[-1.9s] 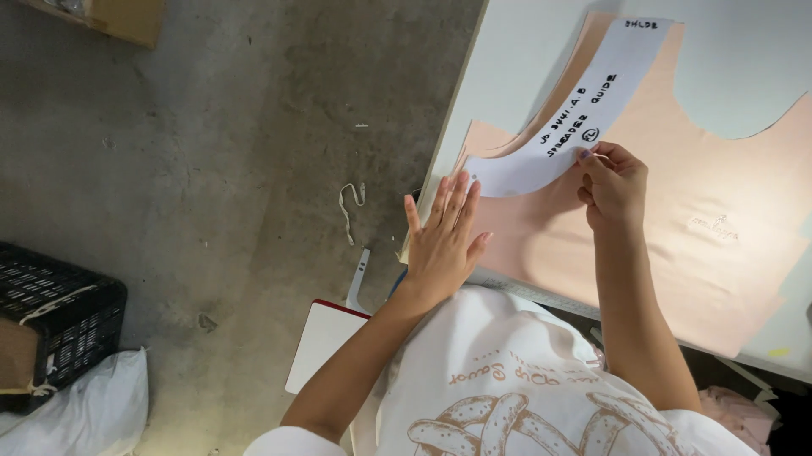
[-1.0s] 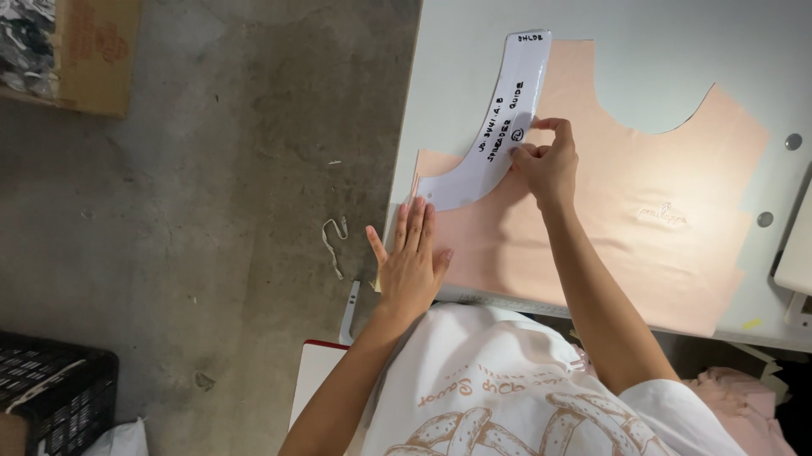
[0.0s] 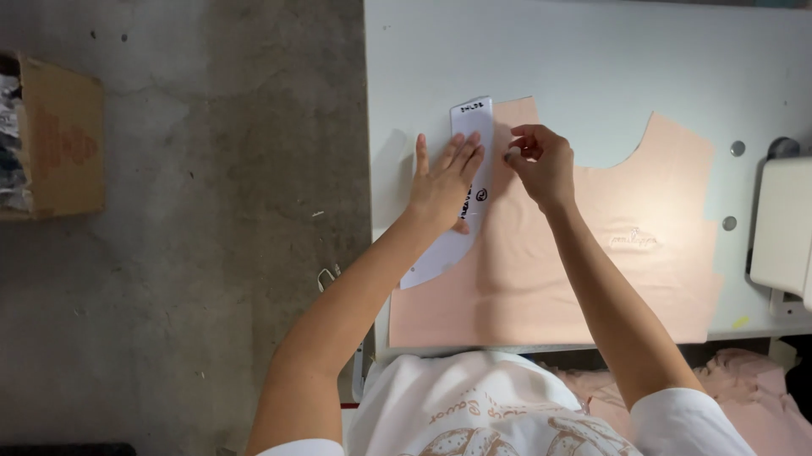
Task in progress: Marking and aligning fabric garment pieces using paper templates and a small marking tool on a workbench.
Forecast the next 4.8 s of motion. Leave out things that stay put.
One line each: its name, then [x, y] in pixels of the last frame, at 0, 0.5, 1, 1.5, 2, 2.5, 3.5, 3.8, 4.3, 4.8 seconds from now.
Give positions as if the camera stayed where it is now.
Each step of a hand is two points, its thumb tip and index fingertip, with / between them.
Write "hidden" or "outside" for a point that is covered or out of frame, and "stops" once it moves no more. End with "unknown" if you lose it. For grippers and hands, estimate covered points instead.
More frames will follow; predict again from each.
small white chalk piece: [514, 152] [503, 155] [501, 155] [494, 76] [501, 156] [497, 97] [490, 204] [498, 224] [483, 229] [450, 265]
left hand: [463, 235]/[481, 150] [463, 241]/[484, 152] [466, 238]/[486, 151] [463, 233]/[486, 149] [460, 231]/[488, 152] [457, 214]/[485, 150] [460, 237]/[493, 157] [463, 239]/[493, 157] [453, 249]/[473, 189] [432, 262]/[459, 206]
right hand: [512, 155]/[512, 133] [513, 152]/[508, 140] [511, 157]/[508, 155] [499, 76]/[496, 80] [511, 156]/[511, 151] [505, 96]/[503, 97] [497, 206]/[495, 207] [505, 224]/[503, 213] [493, 228]/[475, 211] [465, 265]/[455, 272]

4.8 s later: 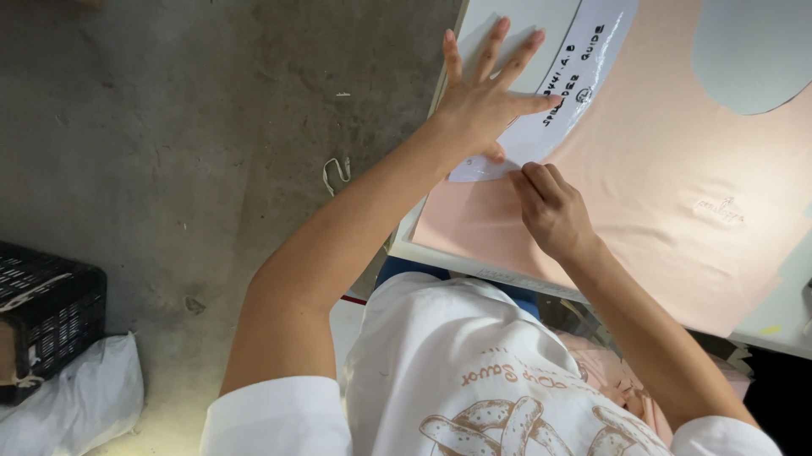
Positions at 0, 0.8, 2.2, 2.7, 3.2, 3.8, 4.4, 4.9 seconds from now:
curved white paper template: [567, 91] [573, 85] [700, 14] [700, 14] [700, 14] [700, 14] [700, 14] hidden
pink fabric garment piece: [653, 190] [653, 190] [664, 389] outside outside outside stops
small white chalk piece: [515, 171] hidden hidden hidden hidden [742, 392] [750, 276] [750, 276]
right hand: [533, 175]/[520, 180] [428, 189]/[420, 193] outside unknown

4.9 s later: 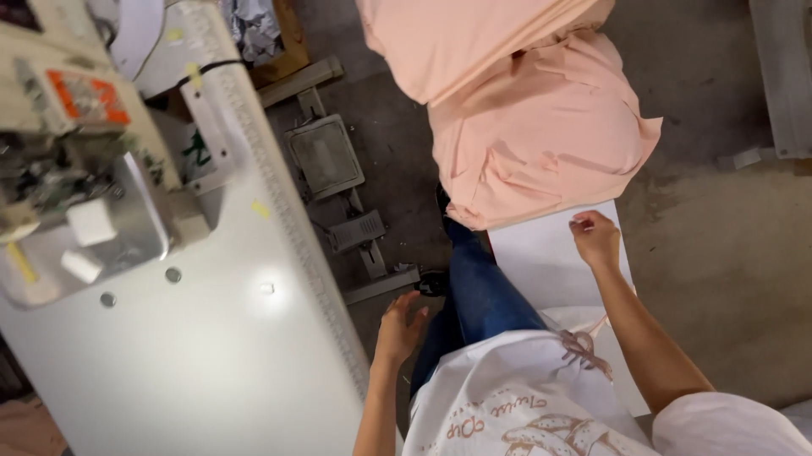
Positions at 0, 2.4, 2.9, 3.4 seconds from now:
pink fabric garment piece: [546, 139] [567, 10] [555, 9] [635, 161]
left hand: [426, 308]/[420, 293] outside outside [448, 226]/[474, 221]

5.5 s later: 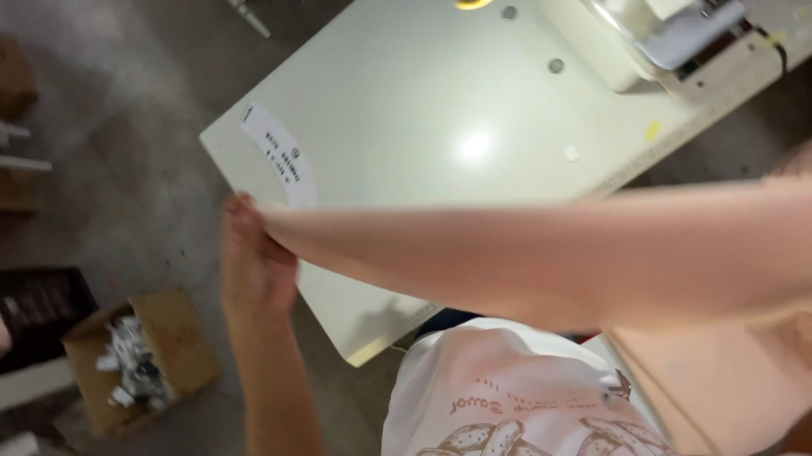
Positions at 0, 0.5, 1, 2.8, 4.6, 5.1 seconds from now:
pink fabric garment piece: [558, 260] [475, 112] [451, 143] [447, 185] [402, 230] [322, 130]
left hand: [243, 208]/[251, 198] [208, 286]/[193, 283] [294, 246]/[284, 237] [348, 317]/[340, 313] [29, 363]/outside [43, 249]/outside

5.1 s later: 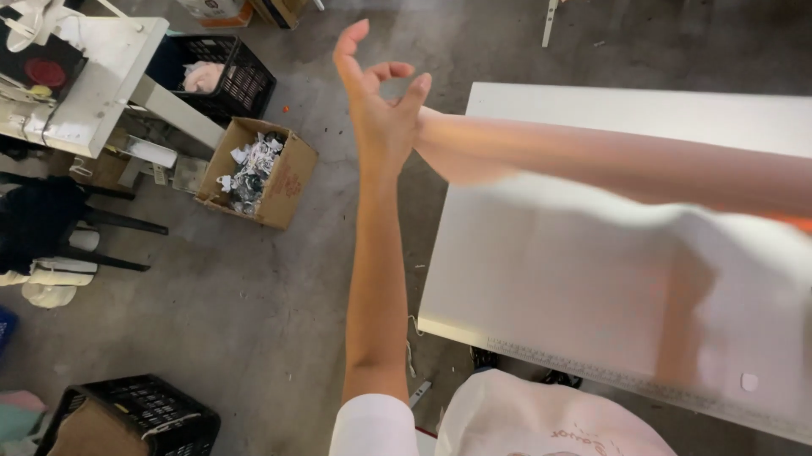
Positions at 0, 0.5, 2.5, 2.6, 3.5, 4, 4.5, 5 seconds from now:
curved white paper template: hidden [755, 423] hidden outside [705, 299] [720, 301] [728, 293] [728, 295]
pink fabric garment piece: [628, 165] [617, 261] [636, 270] [639, 260] [627, 270] stops
left hand: [423, 81]/[368, 33] [447, 257]/[438, 233] [750, 262]/[755, 222] [749, 316]/[747, 303] [670, 268]/[665, 254] [737, 280]/[725, 241] [741, 275]/[718, 248] [735, 275]/[721, 252]

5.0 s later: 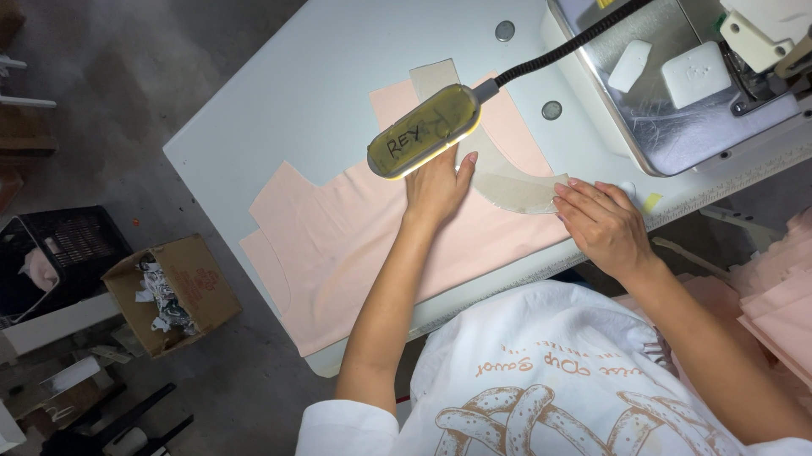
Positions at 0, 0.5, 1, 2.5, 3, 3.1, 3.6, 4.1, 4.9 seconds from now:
curved white paper template: [488, 167] [492, 169] [488, 169] [495, 163] [502, 166] [503, 168] stops
oblong white chalk piece: [629, 66] [629, 66] [629, 66] [629, 66] [627, 56] [616, 77] [556, 225] [549, 250] [556, 240]
left hand: [473, 154]/[457, 130] [487, 150]/[464, 121] [490, 155]/[462, 79] [526, 198]/[475, 123] [525, 202]/[467, 120] [528, 203]/[468, 122] [527, 205]/[473, 123] [521, 208]/[471, 119] [534, 204]/[470, 120]
right hand: [559, 216]/[555, 204] [558, 215]/[553, 190] [557, 215]/[552, 186] [564, 219]/[560, 190] [603, 110]/[609, 70] [603, 98]/[603, 87] [573, 225]/[563, 222] [570, 245]/[548, 240] [569, 235]/[561, 234]

